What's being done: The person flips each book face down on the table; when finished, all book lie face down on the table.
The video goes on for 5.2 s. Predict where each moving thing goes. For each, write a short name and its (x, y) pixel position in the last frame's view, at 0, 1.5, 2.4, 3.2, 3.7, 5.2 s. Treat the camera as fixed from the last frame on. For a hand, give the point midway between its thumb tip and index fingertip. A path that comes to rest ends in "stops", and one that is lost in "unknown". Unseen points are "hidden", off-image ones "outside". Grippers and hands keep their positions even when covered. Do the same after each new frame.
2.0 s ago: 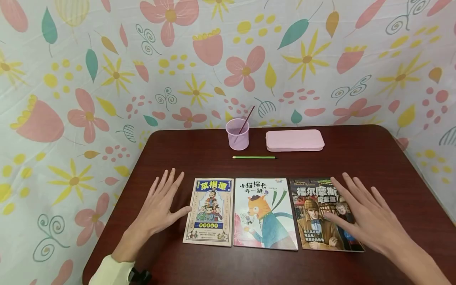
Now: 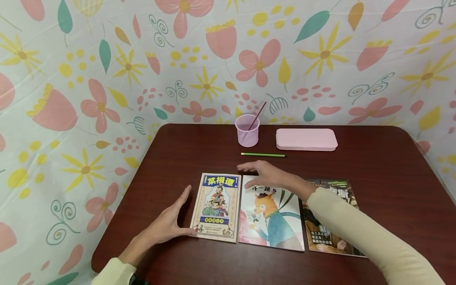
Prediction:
beige book with blue and yellow title: (216, 206) (216, 206) (215, 200) (212, 193) (208, 182) (213, 180)
left hand: (202, 209) (207, 212) (203, 209) (198, 209) (190, 198) (184, 193)
right hand: (248, 177) (243, 180) (245, 178) (243, 169) (242, 160) (246, 160)

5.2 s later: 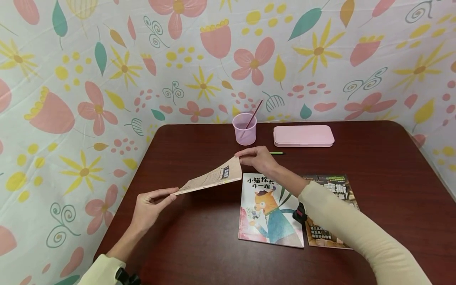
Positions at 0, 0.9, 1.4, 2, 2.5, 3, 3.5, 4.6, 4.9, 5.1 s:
beige book with blue and yellow title: (212, 179) (216, 187) (215, 189) (215, 191) (215, 190) (215, 190) (216, 190) (215, 191) stops
left hand: (183, 193) (202, 215) (204, 218) (206, 223) (204, 215) (196, 191) (199, 183) (202, 193) stops
right hand: (244, 158) (240, 159) (239, 160) (236, 163) (238, 165) (242, 176) (251, 185) (251, 184) (251, 182) (249, 179)

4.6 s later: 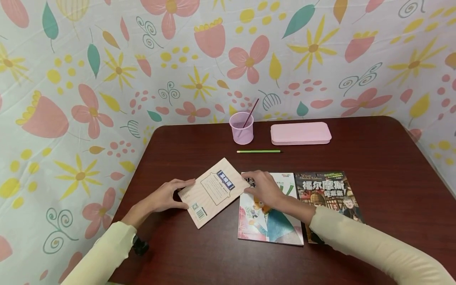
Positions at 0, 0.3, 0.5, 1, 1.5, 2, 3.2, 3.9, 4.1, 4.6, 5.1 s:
beige book with blue and yellow title: (213, 192) (212, 191) (211, 192) (209, 194) (209, 194) (209, 196) (213, 200) stops
left hand: (200, 194) (198, 196) (199, 197) (199, 200) (200, 202) (201, 205) (203, 213) (204, 215) (204, 215) (202, 209) (191, 182)
right hand: (249, 184) (249, 181) (247, 178) (244, 175) (241, 173) (240, 173) (241, 173) (242, 172) (242, 172) (243, 170) (259, 167)

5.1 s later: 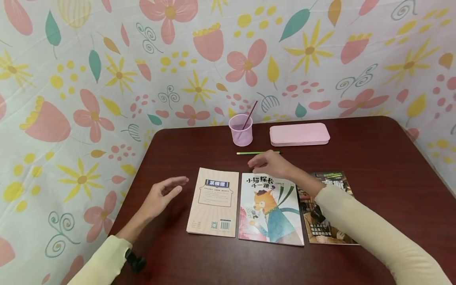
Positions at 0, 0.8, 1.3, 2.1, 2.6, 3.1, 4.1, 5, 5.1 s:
white picture book with orange cat: (270, 208) (270, 208) (270, 208) (270, 208) (270, 207) (270, 204) (265, 191) (261, 166) (262, 165)
left hand: (192, 183) (230, 181) (249, 204) (254, 217) (254, 216) (254, 212) (248, 208) (235, 187) (233, 185)
right hand: (259, 168) (292, 172) (297, 176) (296, 177) (297, 177) (296, 177) (295, 168) (307, 147) (307, 148)

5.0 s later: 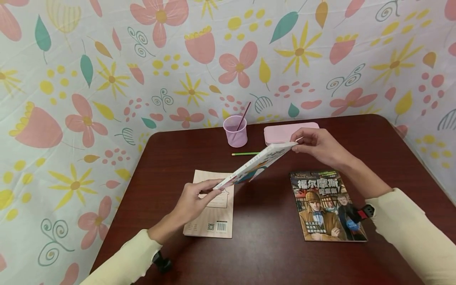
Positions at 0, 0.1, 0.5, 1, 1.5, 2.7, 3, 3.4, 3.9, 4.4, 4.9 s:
white picture book with orange cat: (255, 165) (256, 165) (259, 166) (261, 168) (262, 169) (265, 186) (264, 188) (262, 191) (263, 193) stops
left hand: (230, 187) (228, 186) (225, 184) (224, 178) (226, 182) (242, 206) (246, 213) (248, 219) (249, 221) (245, 216) (239, 199)
right hand: (299, 146) (300, 146) (302, 148) (302, 150) (299, 147) (288, 154) (286, 157) (284, 159) (283, 161) (282, 163) (282, 165)

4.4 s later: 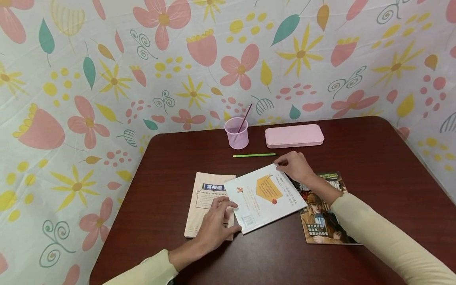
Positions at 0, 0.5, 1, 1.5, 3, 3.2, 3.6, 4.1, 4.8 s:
left hand: (247, 218) (240, 201) (238, 179) (243, 184) (241, 192) (240, 194) (238, 199) (237, 206) (241, 214)
right hand: (283, 165) (283, 167) (291, 176) (298, 191) (301, 191) (299, 189) (296, 183) (294, 179) (292, 177)

